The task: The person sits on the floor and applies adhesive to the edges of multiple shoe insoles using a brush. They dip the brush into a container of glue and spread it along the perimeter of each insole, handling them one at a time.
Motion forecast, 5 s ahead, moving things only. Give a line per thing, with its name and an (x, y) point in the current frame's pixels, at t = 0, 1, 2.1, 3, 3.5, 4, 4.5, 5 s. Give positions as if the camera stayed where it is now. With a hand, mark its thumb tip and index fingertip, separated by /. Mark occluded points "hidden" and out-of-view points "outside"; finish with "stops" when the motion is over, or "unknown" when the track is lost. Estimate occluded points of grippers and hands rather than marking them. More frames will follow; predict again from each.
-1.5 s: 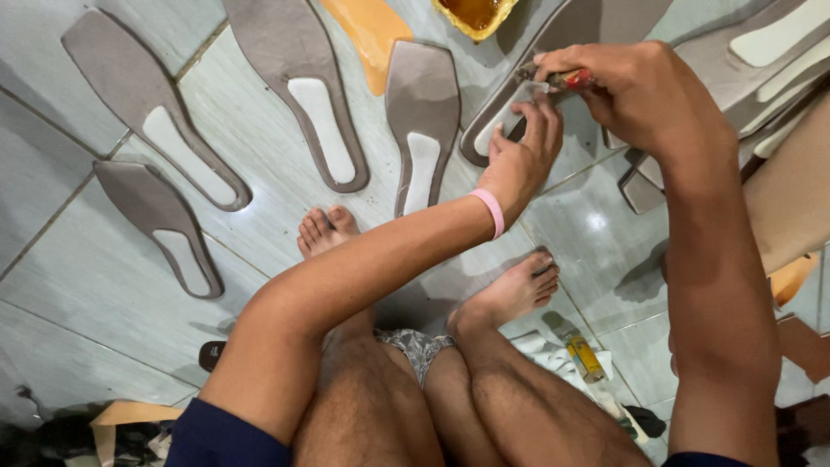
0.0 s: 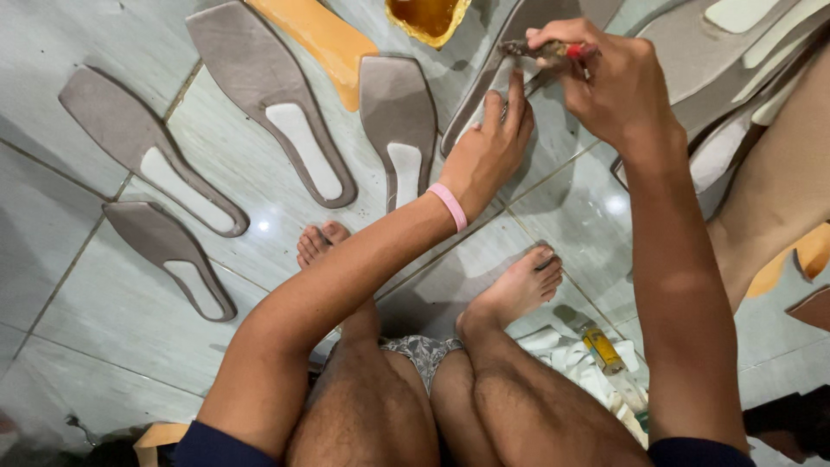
glue brush with red-tipped handle: (547, 51) (483, 53) (481, 152) (591, 238) (518, 229) (544, 237) (516, 236) (555, 222)
long taupe insole with cream pad: (519, 52) (501, 33) (552, 46) (502, 74) stops
left hand: (502, 125)/(519, 90) (471, 124)/(490, 90) (546, 152)/(552, 133) (490, 162)/(497, 136) (511, 171)/(521, 130) (509, 171)/(521, 131) (503, 176)/(514, 135) (492, 165)/(506, 134)
right hand: (560, 52)/(549, 36) (510, 57)/(477, 37) (499, 148)/(474, 144) (583, 239)/(602, 225) (510, 226)/(522, 217) (539, 231)/(545, 224) (514, 232)/(518, 225) (547, 220)/(556, 211)

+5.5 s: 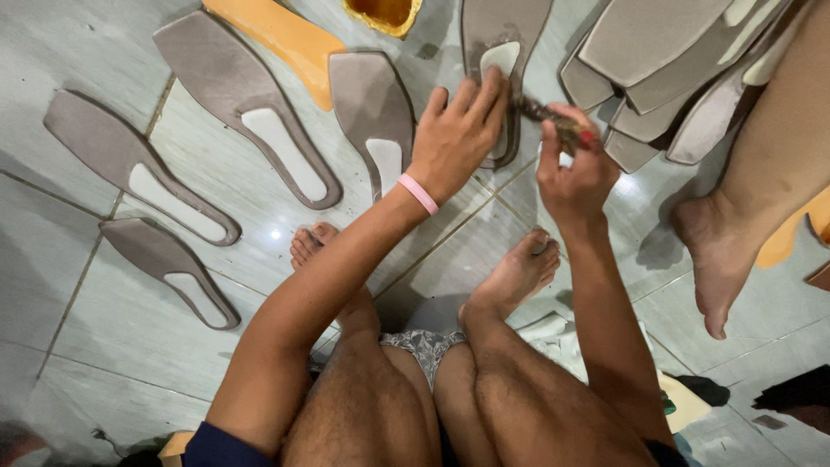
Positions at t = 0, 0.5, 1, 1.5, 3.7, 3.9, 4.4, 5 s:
glue brush with red-tipped handle: (555, 122) (536, 39) (531, 79) (519, 21) hidden outside outside (522, 17)
left hand: (485, 115)/(500, 74) (476, 108)/(487, 65) (464, 105)/(473, 62) (452, 99)/(460, 56) (433, 94)/(418, 63) (467, 146)/(469, 113) (468, 168)/(479, 128) (472, 173)/(467, 118)
right hand: (548, 123)/(561, 108) (529, 35)/(534, 21) (521, 79)/(530, 64) (511, 20)/(518, 6) outside outside outside (514, 22)/outside

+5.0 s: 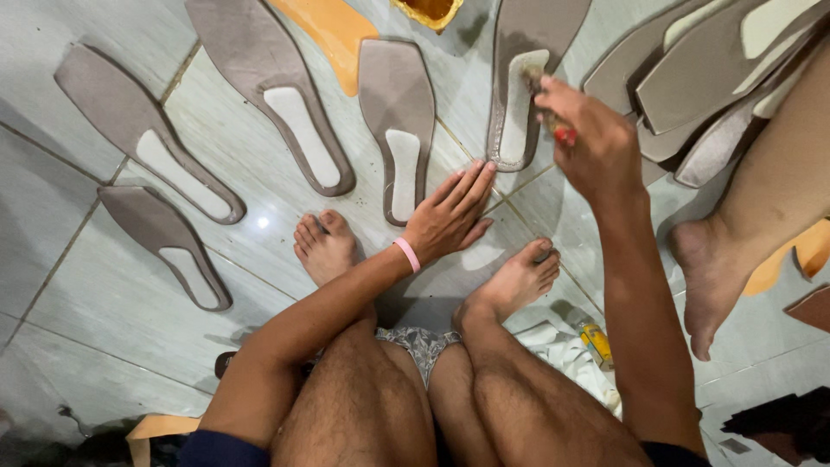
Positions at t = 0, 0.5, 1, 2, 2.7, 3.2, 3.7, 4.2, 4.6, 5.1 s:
glue brush with red-tipped handle: (550, 110) (568, 119) (530, 207) (572, 129) (570, 176) (554, 189) (538, 124) (567, 101) (539, 203) (618, 70)
right hand: (542, 110)/(544, 97) (557, 118)/(560, 106) (528, 201)/(528, 190) (569, 129)/(567, 119) (559, 171)/(563, 165) (544, 184)/(546, 173) (536, 121)/(529, 114) (561, 105)/(564, 94) (543, 203)/(541, 189) (606, 76)/(618, 64)

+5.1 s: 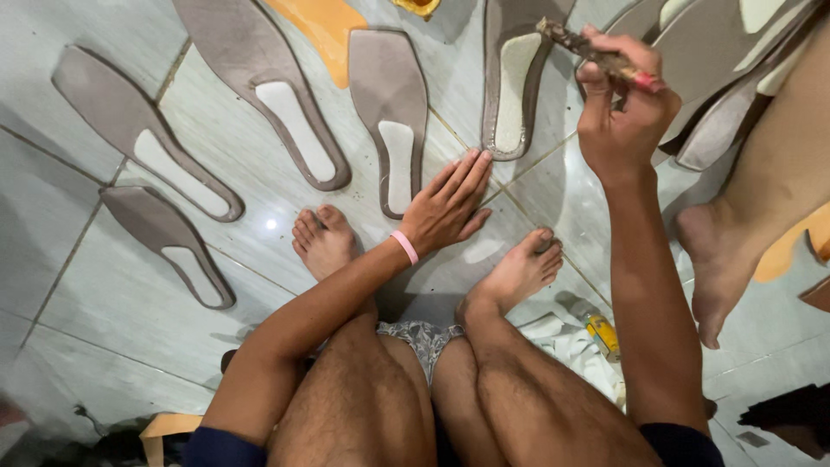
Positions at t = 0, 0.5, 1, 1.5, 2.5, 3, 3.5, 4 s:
glue brush with red-tipped handle: (600, 57) (650, 113) outside outside (653, 82) (651, 124) (660, 116) outside
short taupe insole with white pad: (393, 118) (393, 118) (393, 118) (393, 118) (393, 118) (393, 118) (400, 127) (378, 128)
short taupe insole with white pad: (170, 244) (170, 244) (170, 244) (170, 244) (397, 173) (319, 100) (265, 111) (265, 111)
long taupe insole with white pad: (268, 80) (268, 80) (268, 80) (268, 80) (268, 80) (205, 68) (156, 58) (156, 58)
left hand: (488, 209)/(486, 162) (487, 204)/(496, 173) (421, 228)/(408, 155) (420, 201)/(394, 143) (419, 219)/(399, 192) (408, 190)/(363, 146) (424, 193)/(389, 144) (417, 214)/(385, 143)
right hand: (589, 64)/(600, 51) (644, 114)/(662, 97) outside outside (655, 84)/(672, 65) (648, 125)/(663, 112) (666, 123)/(675, 106) outside

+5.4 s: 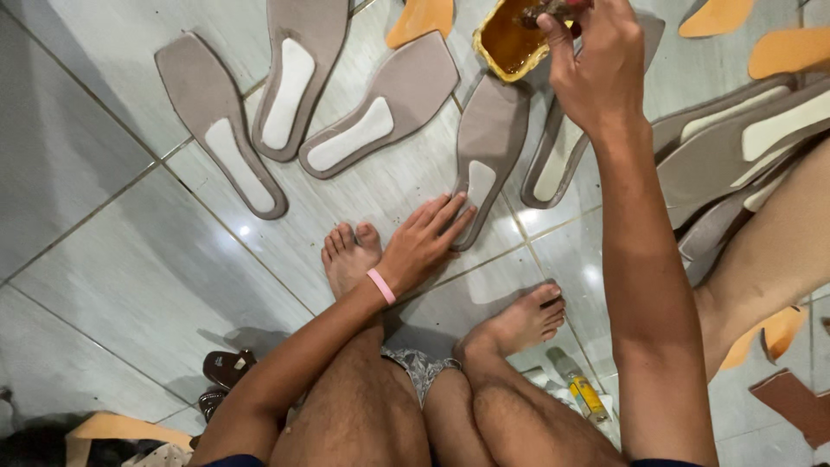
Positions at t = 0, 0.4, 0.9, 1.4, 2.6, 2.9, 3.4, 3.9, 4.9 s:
glue brush with red-tipped handle: (551, 10) (587, 14) (633, 18) (737, 38) (473, 220) (474, 222) (489, 203) (479, 201) (520, 146)
left hand: (456, 256)/(472, 208) (460, 251)/(474, 196) (455, 227)/(467, 193) (483, 212)/(497, 178) (497, 241)/(506, 220) (493, 238)/(508, 218) (470, 221)/(519, 200) (466, 228)/(527, 205) (489, 214)/(483, 208)
right hand: (550, 21)/(562, 5) (583, 8)/(586, 5) (631, 20)/(632, 24) (699, 51)/(712, 37) (488, 223)/(461, 214) (485, 223)/(461, 214) (509, 209)/(476, 195) (501, 196)/(474, 188) (519, 149)/(517, 139)

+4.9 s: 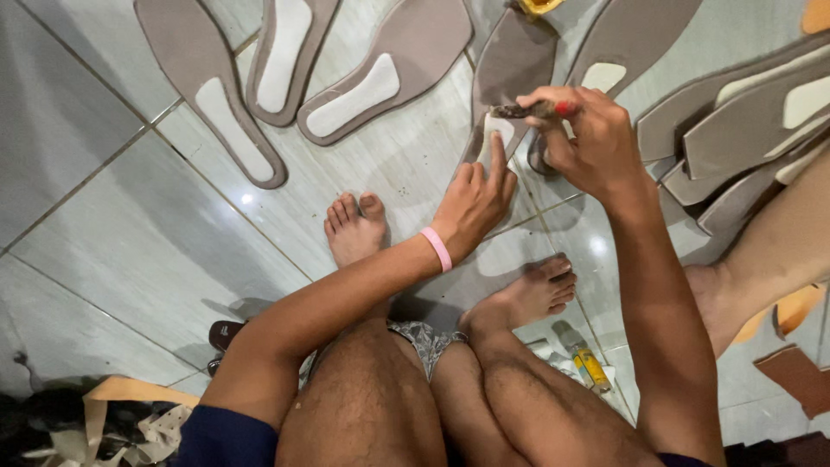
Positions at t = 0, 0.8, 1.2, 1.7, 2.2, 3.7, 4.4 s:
glue brush with red-tipped handle: (534, 110) (514, 93) (520, 113) (522, 165) (486, 229) (482, 237) hidden
left hand: (497, 185)/(490, 179) (494, 189)/(491, 178) (486, 190)/(481, 182) (454, 189)/(462, 170) (433, 183)/(446, 164) (429, 181)/(438, 166) (452, 184)/(499, 159)
right hand: (533, 114)/(531, 102) (505, 94)/(516, 80) (523, 115)/(520, 98) (518, 165)/(527, 151) (479, 226)/(485, 215) (490, 235)/(495, 225) outside

